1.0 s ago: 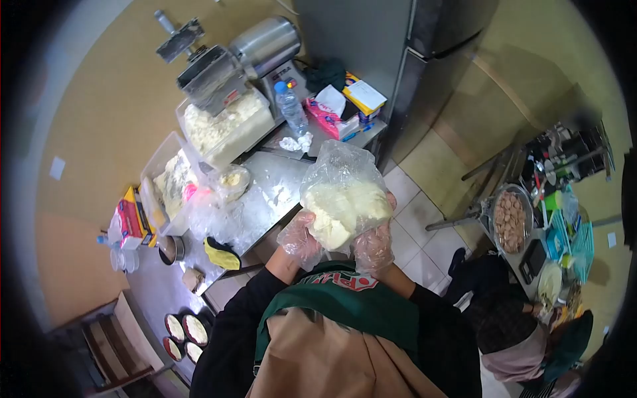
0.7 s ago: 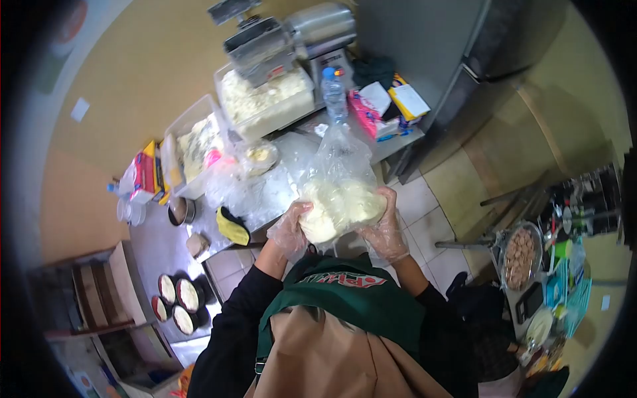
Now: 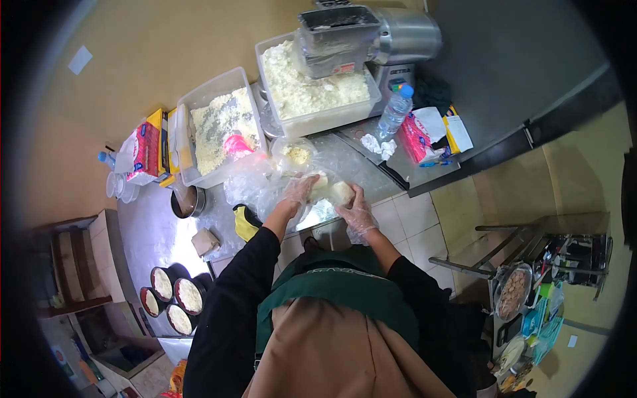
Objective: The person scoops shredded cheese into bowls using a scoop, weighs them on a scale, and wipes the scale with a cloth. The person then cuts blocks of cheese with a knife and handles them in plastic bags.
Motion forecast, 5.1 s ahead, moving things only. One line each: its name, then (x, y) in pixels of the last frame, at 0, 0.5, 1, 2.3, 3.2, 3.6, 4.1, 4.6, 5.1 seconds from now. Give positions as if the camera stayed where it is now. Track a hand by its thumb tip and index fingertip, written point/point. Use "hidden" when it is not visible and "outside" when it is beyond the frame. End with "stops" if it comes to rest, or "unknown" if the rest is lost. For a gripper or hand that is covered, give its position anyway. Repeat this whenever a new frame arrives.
cheese blocks in clear plastic bag: (329, 188) (323, 191) (323, 185) (331, 179) (340, 186) (339, 184) (344, 183) (341, 182) (339, 175)
long black-handled knife: (376, 162) (376, 162) hidden hidden (364, 147) (364, 170) (359, 190) (378, 168) (371, 157)
left hand: (315, 180)/(317, 177) (303, 193)/(301, 198) (341, 198)/(321, 198) (336, 204)/(305, 204) (341, 206)/(311, 189) (337, 207)/(315, 177) (337, 207)/(323, 170) (333, 202)/(320, 182) (356, 203)/(355, 204)
right hand: (336, 207)/(352, 185) (347, 168)/(355, 166) (352, 158)/(350, 163) (355, 141)/(354, 137) (390, 176)/(379, 151) (396, 205)/(393, 182) (381, 230)/(387, 222) (390, 187)/(394, 170) (356, 148)/(355, 138)

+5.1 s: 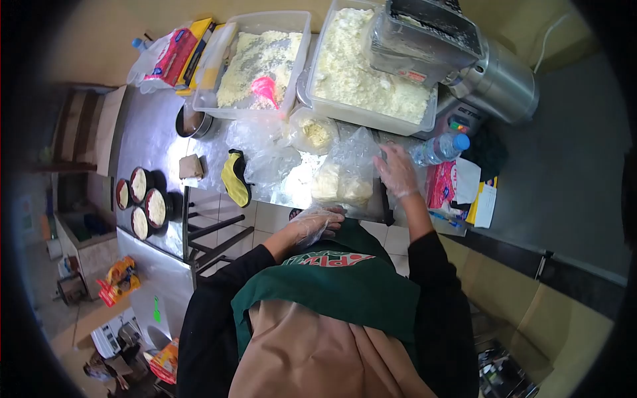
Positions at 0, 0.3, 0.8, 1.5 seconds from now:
cheese blocks in clear plastic bag: (343, 179) (341, 180) (338, 178) (336, 192)
left hand: (342, 218)/(343, 214) (362, 211)/(362, 209) (355, 189)/(358, 195) (334, 206)/(336, 199)
right hand: (376, 162)/(382, 152) (362, 171)/(356, 169) (373, 152)/(370, 152) (353, 193)/(348, 172)

